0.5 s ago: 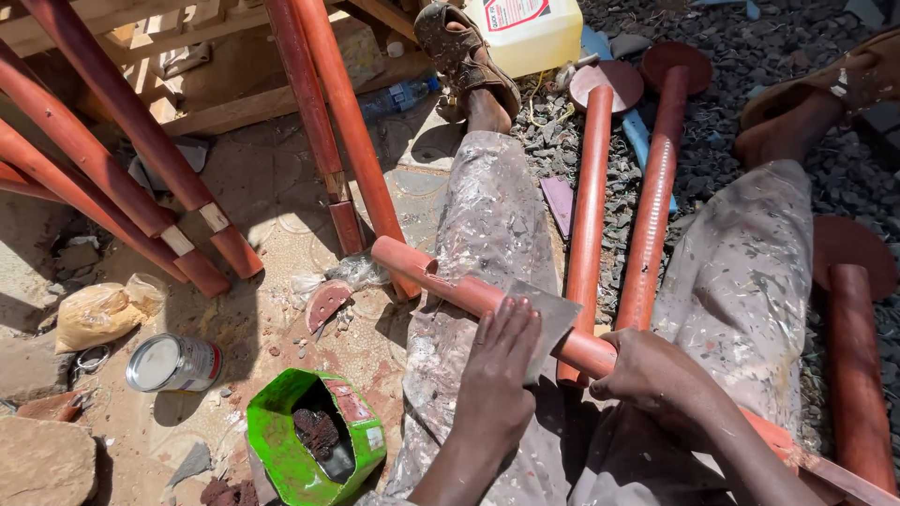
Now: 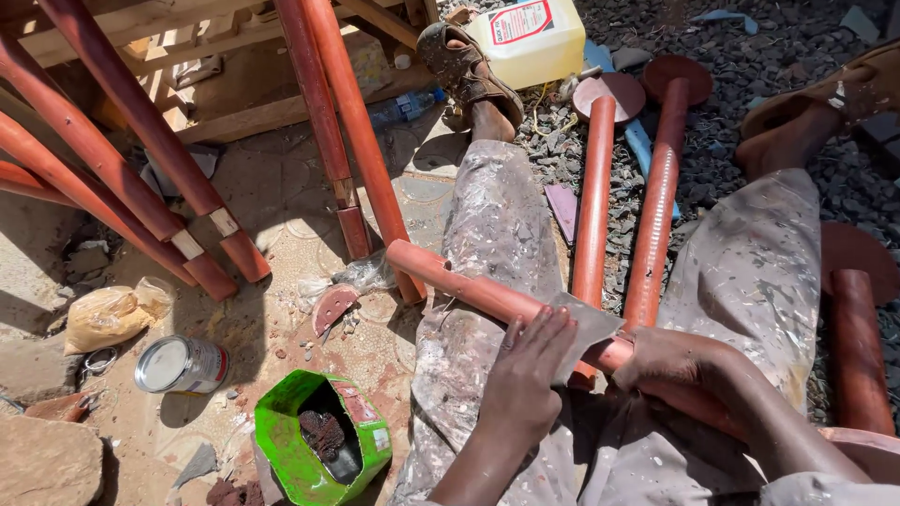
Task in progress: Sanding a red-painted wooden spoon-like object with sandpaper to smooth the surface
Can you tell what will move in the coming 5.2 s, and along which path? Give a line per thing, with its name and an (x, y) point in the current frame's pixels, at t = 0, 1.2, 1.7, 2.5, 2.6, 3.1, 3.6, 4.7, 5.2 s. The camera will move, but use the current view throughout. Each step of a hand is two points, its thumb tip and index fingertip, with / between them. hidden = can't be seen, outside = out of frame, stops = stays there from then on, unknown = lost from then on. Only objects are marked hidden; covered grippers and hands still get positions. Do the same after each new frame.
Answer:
red wooden pole with disc end: (612, 354) (595, 353) (616, 355) (629, 350) (632, 349) (637, 353) (633, 350) (562, 313) (565, 307)
grey sandpaper sheet: (579, 327) (528, 301) (526, 300) (540, 297) (497, 277) (516, 294) (491, 270) (469, 277) (497, 271)
left hand: (530, 387)/(566, 324) (499, 365)/(526, 296) (507, 360)/(533, 298) (521, 350)/(544, 296) (495, 333)/(513, 281) (538, 324)/(529, 280) (507, 327)/(510, 274) (455, 332)/(472, 272) (508, 332)/(520, 272)
right hand: (618, 381)/(611, 378) (589, 390)/(605, 372) (606, 386)/(608, 361) (627, 371)/(633, 350) (618, 369)/(624, 350) (620, 430)/(673, 356) (636, 401)/(667, 350) (626, 346)/(634, 322) (650, 333)/(639, 309)

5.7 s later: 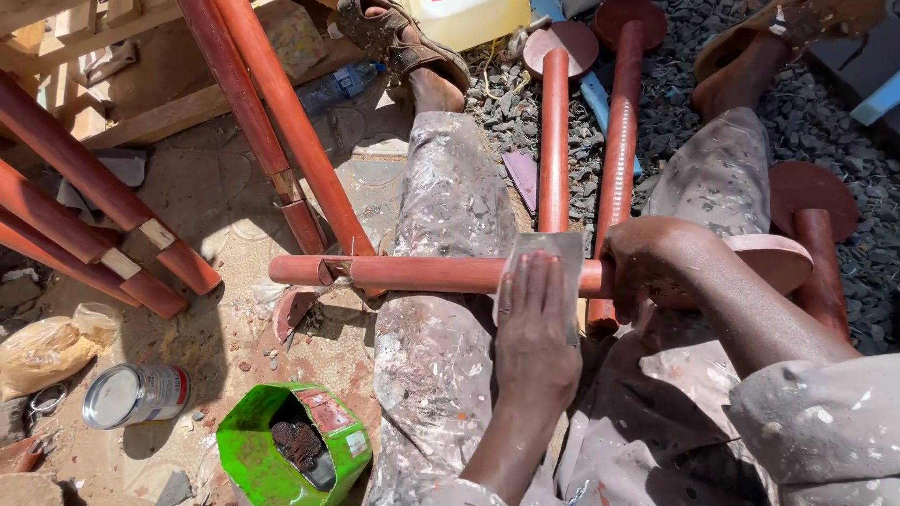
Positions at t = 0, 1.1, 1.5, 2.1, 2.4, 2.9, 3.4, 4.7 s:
red wooden pole with disc end: (541, 277) (521, 302) (528, 311) (554, 312) (566, 313) (582, 309) (602, 316) (545, 299)
grey sandpaper sheet: (544, 274) (630, 323) (536, 308) (567, 309) (566, 320) (644, 332) (696, 332) (558, 288)
left hand: (543, 316)/(536, 264) (582, 380)/(614, 313) (523, 366)/(536, 289) (534, 367)/(565, 300) (537, 380)/(551, 298) (612, 396)/(629, 320) (668, 389)/(687, 314) (571, 319)/(576, 275)
right hand: (621, 264)/(607, 255) (628, 323)/(630, 301) (651, 301)/(629, 299) (662, 290)/(629, 298) (659, 286)/(634, 298) (726, 310)/(701, 300) (777, 331)/(733, 304) (764, 322)/(686, 283)

